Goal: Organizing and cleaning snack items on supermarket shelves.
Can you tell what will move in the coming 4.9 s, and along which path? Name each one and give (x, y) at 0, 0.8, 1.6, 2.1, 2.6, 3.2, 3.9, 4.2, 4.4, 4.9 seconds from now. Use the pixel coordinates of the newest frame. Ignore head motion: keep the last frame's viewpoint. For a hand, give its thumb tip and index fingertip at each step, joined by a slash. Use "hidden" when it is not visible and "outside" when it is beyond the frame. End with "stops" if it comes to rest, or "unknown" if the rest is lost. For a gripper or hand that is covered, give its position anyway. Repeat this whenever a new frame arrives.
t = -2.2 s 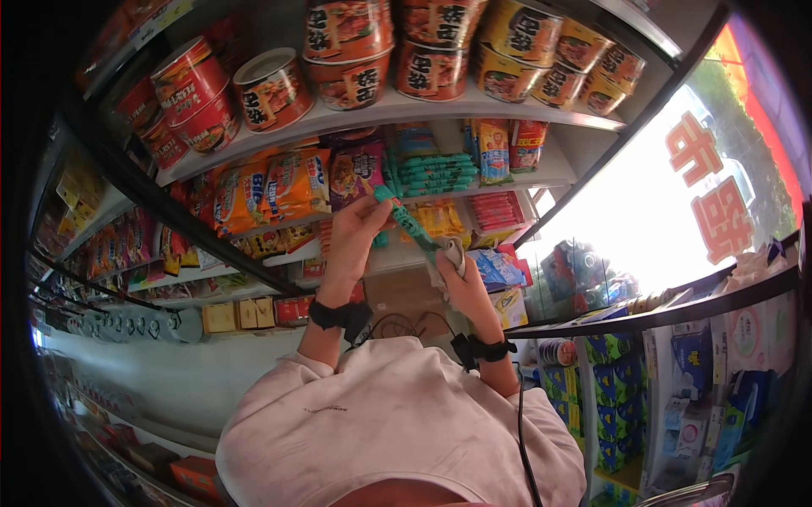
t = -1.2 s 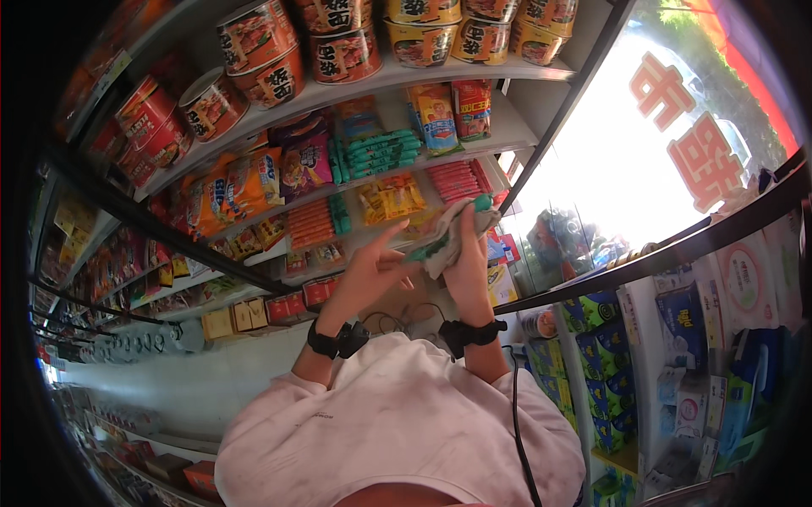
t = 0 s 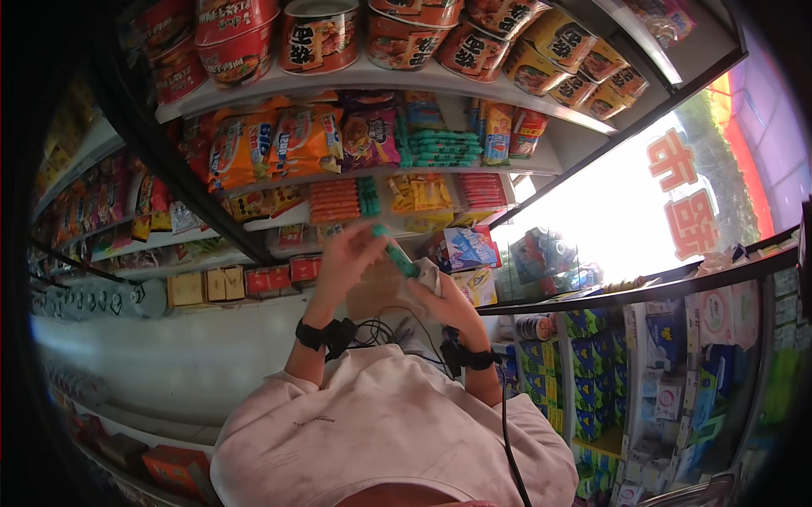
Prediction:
grey-white cleaning cloth: (426, 276) (491, 179) (485, 153) (452, 197) (385, 211) (368, 223) (411, 228) (445, 210) (456, 200) (460, 201)
teal-wrapped sausage stick: (400, 257) (457, 174) (441, 143) hidden hidden hidden hidden hidden hidden hidden
teal-wrapped sausage stick: hidden hidden hidden hidden hidden hidden (391, 222) (420, 222) (403, 215) (440, 211)
left hand: (384, 245)/(388, 231) (434, 178)/(426, 170) (418, 145)/(410, 139) (414, 213)/(409, 218) (361, 212)/(363, 220) (369, 205)/(369, 212) (383, 223)/(377, 233) (397, 221)/(399, 243) (379, 210)/(390, 235) (401, 241)/(398, 244)
right hand: (412, 282)/(414, 283) (485, 175)/(486, 172) (480, 148)/(480, 145) (455, 191)/(447, 188) (379, 218)/(381, 215) (363, 230)/(374, 211) (420, 216)/(405, 221) (463, 190)/(453, 197) (467, 184)/(449, 191) (461, 196)/(455, 191)

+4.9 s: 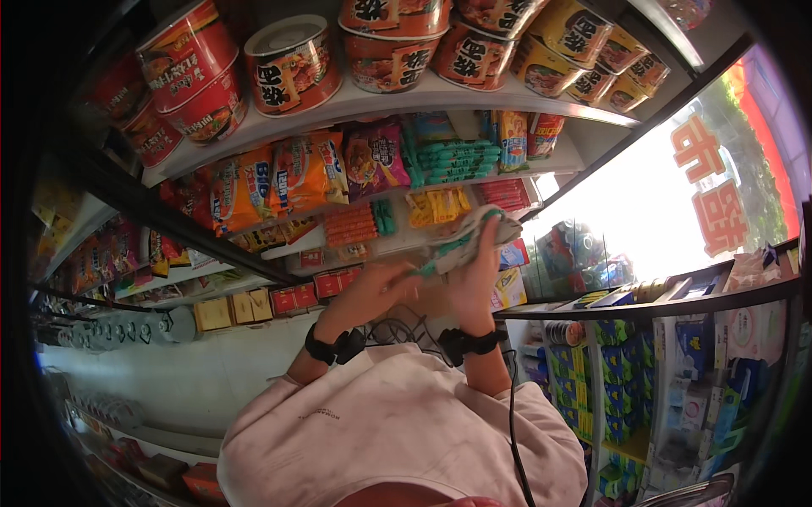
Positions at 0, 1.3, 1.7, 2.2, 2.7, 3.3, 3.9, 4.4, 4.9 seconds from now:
grey-white cleaning cloth: (475, 236) (499, 327) (521, 286) (520, 289) (529, 278) (542, 217) (445, 190) (424, 171) (428, 187)
teal-wrapped sausage stick: (454, 246) (502, 300) (526, 273) (523, 284) (510, 295) (519, 244) (420, 165) (408, 156) (407, 158)
left hand: (416, 279)/(414, 280) (505, 279)/(503, 272) (513, 301)/(505, 276) (478, 326)/(475, 301) (482, 317)/(477, 318) (499, 264)/(492, 255) (427, 196)/(419, 198) (411, 168)/(401, 179) (411, 189)/(404, 186)
right hand: (476, 230)/(470, 223) (500, 325)/(487, 330) (505, 290)/(495, 281) (547, 269)/(523, 272) (554, 256)/(532, 262) (554, 202)/(539, 203) (447, 195)/(436, 189) (419, 170)/(410, 175) (427, 181)/(416, 182)

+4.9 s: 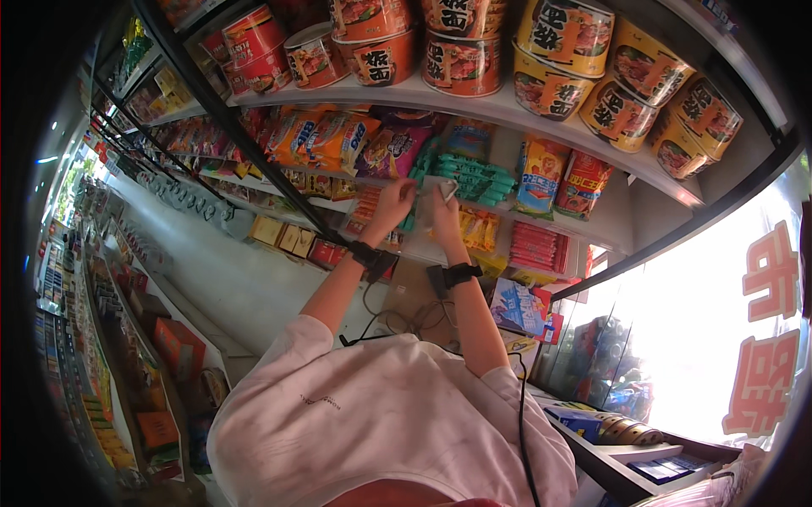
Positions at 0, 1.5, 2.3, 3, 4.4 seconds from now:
grey-white cleaning cloth: (438, 195) (407, 216) (428, 262) (380, 250) (353, 400)
teal-wrapped sausage stick: hidden hidden (411, 247) (350, 255) (378, 387)
left hand: (415, 187)/(414, 184) (404, 214)/(403, 219) (390, 243)/(393, 243) (345, 263)/(362, 269) (325, 382)/(329, 378)
right hand: (436, 187)/(432, 187) (396, 221)/(407, 219) (429, 252)/(421, 250) (405, 240)/(377, 243) (342, 400)/(359, 390)

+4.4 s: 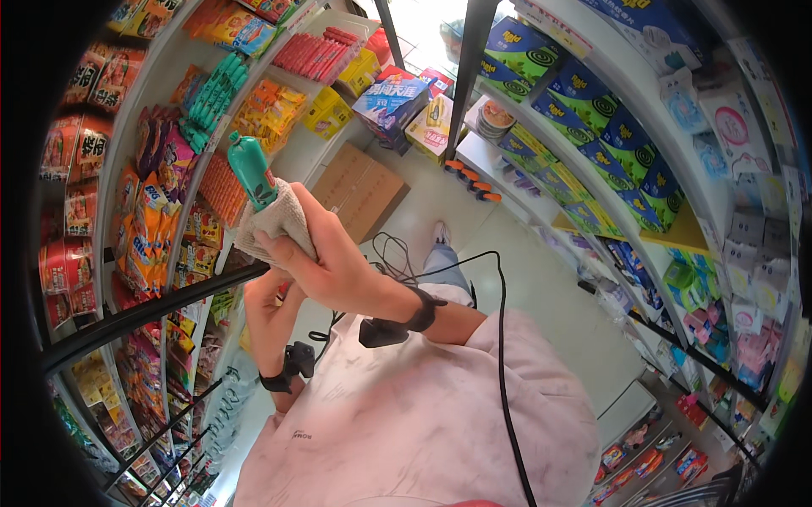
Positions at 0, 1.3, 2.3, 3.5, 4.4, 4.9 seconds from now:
grey-white cleaning cloth: (274, 226) (260, 298) (309, 156) (226, 131) (221, 130) (266, 138)
teal-wrapped sausage stick: (258, 181) (218, 300) (308, 186) (208, 125) (195, 136) hidden
left hand: (306, 282)/(303, 276) (188, 303)/(190, 285) (311, 234)/(304, 228) (220, 157)/(219, 163) (211, 141)/(202, 145) (267, 157)/(271, 157)
right hand: (264, 238)/(263, 213) (249, 308)/(258, 297) (321, 102)/(298, 128) (218, 137)/(222, 133) (213, 128)/(218, 124) (258, 123)/(262, 130)

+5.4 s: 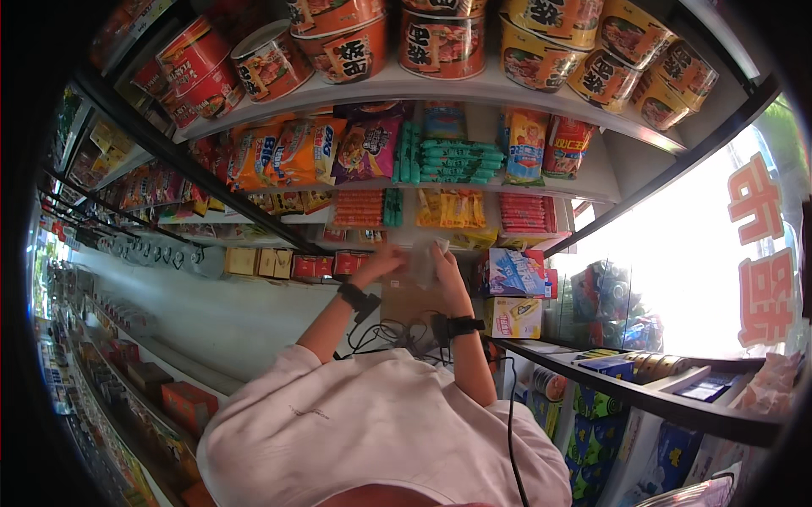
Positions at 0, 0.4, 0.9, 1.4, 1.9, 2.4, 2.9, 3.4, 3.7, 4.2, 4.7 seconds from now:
grey-white cleaning cloth: (429, 259) (413, 266) (393, 219) (393, 217) (392, 216) (396, 263) (418, 306) (369, 317) (271, 330) (276, 323) (342, 301)
teal-wrapped sausage stick: hidden hidden hidden hidden hidden (384, 237) (415, 256) (398, 265) (283, 285) (290, 285) (312, 262)
left hand: (407, 257)/(407, 259) (376, 239)/(380, 241) (394, 203)/(396, 207) (402, 206)/(394, 212) (394, 199)/(394, 204) (392, 240)/(389, 237) (356, 234)/(371, 227) (255, 214)/(249, 226) (241, 205)/(239, 218) (256, 206)/(267, 213) (314, 240)/(339, 241)
right hand: (436, 245)/(427, 253) (421, 251)/(418, 257) (393, 220)/(398, 214) (387, 214)/(395, 216) (398, 221)/(402, 217) (398, 256)/(397, 259) (422, 296)/(414, 298) (380, 303)/(371, 298) (274, 329)/(271, 314) (277, 321)/(280, 313) (339, 298)/(351, 283)

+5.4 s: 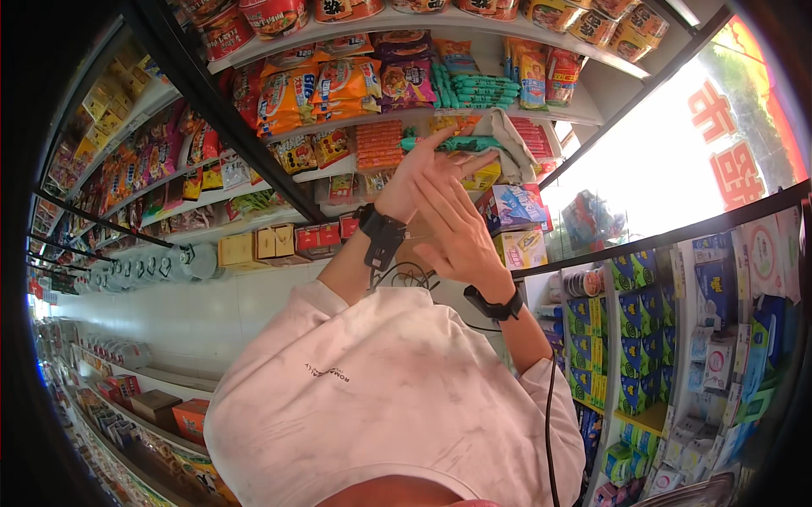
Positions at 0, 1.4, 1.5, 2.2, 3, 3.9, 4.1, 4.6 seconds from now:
grey-white cleaning cloth: (510, 144) (513, 153) (513, 153) (488, 204) (541, 214) (512, 205) (505, 201) (452, 196)
teal-wrapped sausage stick: (457, 143) (467, 152) (469, 151) (474, 168) hidden hidden hidden (481, 157)
left hand: (455, 133)/(476, 135) (467, 138)/(481, 143) (467, 137)/(480, 140) (495, 168)/(494, 180) (491, 283)/(524, 277) (471, 281)/(507, 267) (460, 281)/(499, 268) (401, 267)/(434, 248)
right hand: (425, 240)/(427, 194) (409, 259)/(426, 222) (407, 260)/(424, 222) (478, 201)/(497, 169) (553, 198)/(545, 180) (520, 188)/(508, 172) (511, 183)/(499, 165) (472, 173)/(458, 161)

